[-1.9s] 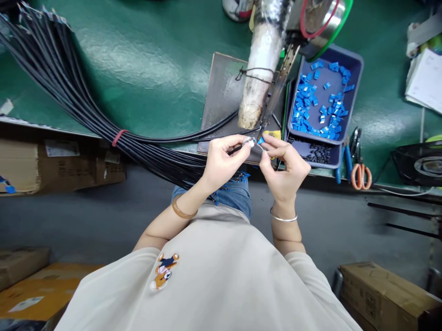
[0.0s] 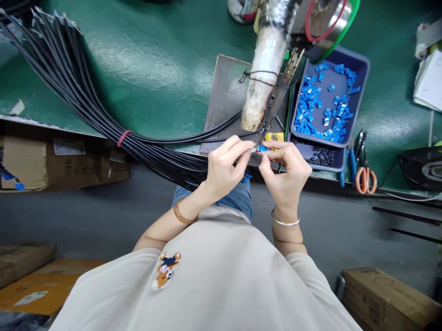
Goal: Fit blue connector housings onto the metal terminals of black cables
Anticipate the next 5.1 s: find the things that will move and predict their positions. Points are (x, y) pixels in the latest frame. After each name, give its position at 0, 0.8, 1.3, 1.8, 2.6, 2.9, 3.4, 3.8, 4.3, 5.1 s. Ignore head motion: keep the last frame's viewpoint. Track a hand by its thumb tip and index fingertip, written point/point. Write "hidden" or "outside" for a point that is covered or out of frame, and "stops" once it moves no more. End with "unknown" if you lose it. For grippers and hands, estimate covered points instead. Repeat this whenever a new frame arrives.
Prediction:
black cable with metal terminals: hidden (237, 137) (237, 212) (235, 166) (249, 168) (243, 170) (232, 173) (234, 169) (236, 166) (238, 169)
small blue connector housing: (263, 148) (254, 182) hidden hidden hidden hidden hidden hidden hidden hidden
thin silver solder wire: hidden (302, 164) (321, 164) (279, 132) (279, 135) (278, 132) (282, 140) (304, 150) (287, 149) (286, 150)
left hand: (250, 150)/(256, 149) (234, 147)/(234, 147) (246, 222)/(246, 217) (255, 171)/(248, 172) (253, 171)/(256, 168) (251, 169)/(252, 169) (238, 177)/(241, 171) (247, 197)/(246, 207) (253, 169)/(243, 171) (257, 175)/(246, 176)
right hand: (264, 156)/(264, 161) (327, 169)/(329, 174) (414, 241)/(369, 213) (254, 165)/(252, 162) (260, 167)/(259, 164) (257, 165)/(256, 165) (275, 169)/(266, 166) (316, 166)/(304, 164) (260, 164)/(258, 164) (256, 171)/(255, 172)

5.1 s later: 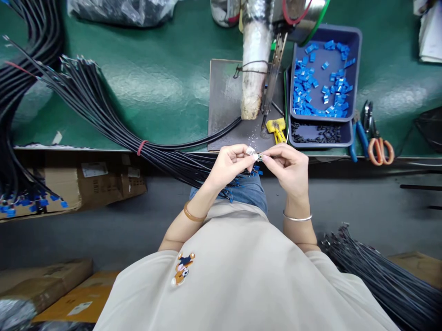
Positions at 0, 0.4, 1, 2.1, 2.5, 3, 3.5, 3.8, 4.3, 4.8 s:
black cable with metal terminals: (245, 157) (245, 160) (247, 165) (245, 152) (245, 154) (247, 157) (246, 156) (253, 167) (252, 161) (241, 151)
thin silver solder wire: (288, 131) (285, 132) (280, 124) (287, 131) (289, 129) (288, 130) (287, 132) (314, 124) (315, 91) (319, 92)
left hand: (264, 158)/(254, 163) (264, 162)/(255, 165) (262, 172)/(255, 170) (261, 150)/(253, 149) (263, 155)/(255, 155) (263, 158)/(258, 156) (266, 155)/(260, 158) (267, 175)/(264, 176) (260, 158)/(261, 162) (257, 147)/(253, 150)
right hand: (262, 157)/(262, 158) (263, 160)/(261, 160) (261, 166)/(262, 166) (265, 156)/(261, 153) (266, 157)/(261, 156) (273, 154)/(269, 149) (267, 161)/(260, 153) (310, 144)/(302, 140) (296, 130)/(296, 130) (302, 131)/(302, 132)

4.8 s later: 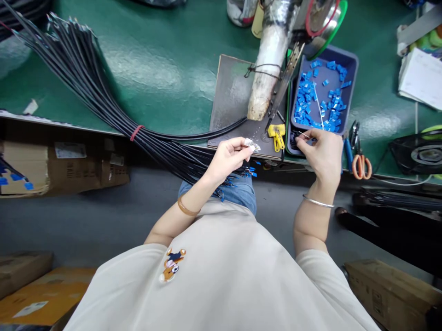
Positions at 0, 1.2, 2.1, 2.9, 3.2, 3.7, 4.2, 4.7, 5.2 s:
black cable with metal terminals: (242, 150) (245, 155) (245, 161) (245, 162) (250, 164) (245, 153) (245, 149) (249, 147) (249, 145)
small blue connector housing: hidden hidden hidden hidden hidden hidden hidden (311, 133) (269, 144)
thin silver solder wire: (318, 106) (282, 134) hidden hidden (306, 143) (323, 94) (324, 97) (305, 103) hidden
left hand: (259, 148)/(254, 150) (263, 154)/(262, 156) (258, 161)/(256, 160) (261, 165)/(256, 155) (264, 173)/(263, 174) (254, 156)/(252, 160) (263, 149)/(257, 149) (266, 149)/(262, 148) (269, 147)/(259, 150)
right hand: (299, 140)/(298, 141) (268, 148)/(265, 152) (265, 151)/(268, 161) (261, 158)/(264, 161) (306, 157)/(310, 147) (327, 113)/(329, 112) (315, 116)/(322, 116) (312, 127)/(318, 132) (272, 152)/(272, 150)

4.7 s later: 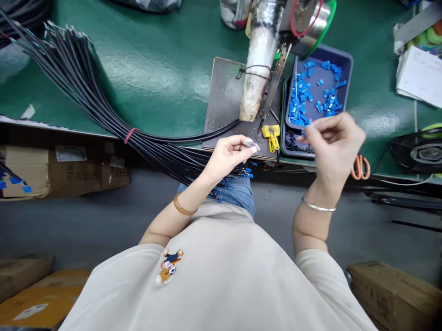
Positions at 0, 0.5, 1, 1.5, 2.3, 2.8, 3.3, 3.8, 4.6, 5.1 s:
black cable with metal terminals: (242, 148) (242, 147) (241, 147) (243, 141) stops
small blue connector housing: (305, 133) (262, 145) (266, 143) (259, 138) stops
left hand: (259, 150)/(255, 149) (261, 148)/(252, 151) (257, 149)/(252, 151) (261, 142)/(253, 147) (261, 138)/(255, 140) (259, 138)/(256, 140) (260, 140)/(253, 145) (260, 139)/(253, 146) (261, 138)/(253, 144) (259, 138)/(254, 141)
right hand: (306, 128)/(312, 133) (265, 153)/(265, 151) (268, 150)/(268, 150) (262, 149)/(263, 152) (263, 144)/(262, 147) (263, 144)/(262, 147) (262, 146)/(263, 151) (263, 144)/(263, 148) (263, 144)/(262, 147) (262, 142)/(261, 144)

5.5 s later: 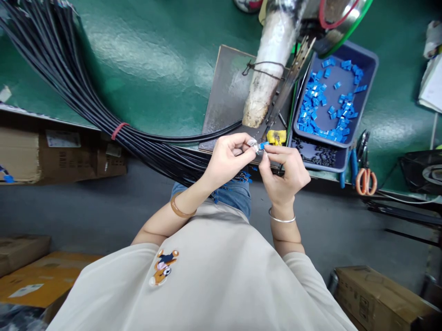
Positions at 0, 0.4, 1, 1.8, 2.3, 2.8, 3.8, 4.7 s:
black cable with metal terminals: (243, 150) (243, 158) (242, 161) (243, 150) (245, 147) (243, 151) (240, 156) (232, 172)
small blue connector housing: (263, 146) (262, 158) (262, 159) (264, 149) (265, 144) (263, 147) (268, 150) (262, 166)
left hand: (258, 151)/(255, 153) (259, 164)/(254, 164) (258, 166)/(255, 164) (255, 153)/(252, 157) (256, 147)/(251, 153) (254, 150)/(252, 156) (257, 155)/(256, 158) (253, 176)/(252, 173)
right hand: (264, 156)/(264, 160) (268, 157)/(265, 158) (266, 157)/(267, 159) (290, 157)/(293, 151) (266, 152)/(265, 155) (264, 155)/(265, 161) (276, 154)/(277, 159) (264, 159)/(266, 167)

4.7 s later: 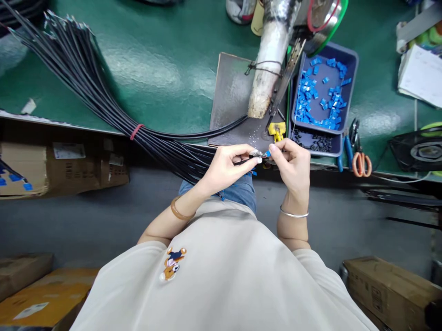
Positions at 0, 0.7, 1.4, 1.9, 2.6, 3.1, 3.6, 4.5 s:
black cable with metal terminals: (242, 161) (248, 159) (246, 157) (245, 162) (245, 157) (245, 149) (246, 147) (249, 136)
small blue connector housing: (268, 154) (270, 150) (269, 145) (269, 152) (265, 153) (267, 146) (266, 144) (268, 133)
left hand: (261, 162)/(259, 161) (260, 158)/(256, 161) (260, 155)/(259, 157) (261, 164)/(258, 163) (262, 158)/(258, 161) (265, 149)/(255, 156) (265, 143)/(254, 154) (272, 133)/(260, 142)
right hand: (269, 146)/(271, 155) (268, 158)/(266, 151) (266, 155)/(264, 157) (265, 159)/(264, 162) (269, 146)/(269, 157) (307, 145)/(285, 146) (265, 157)/(259, 147) (271, 146)/(269, 148)

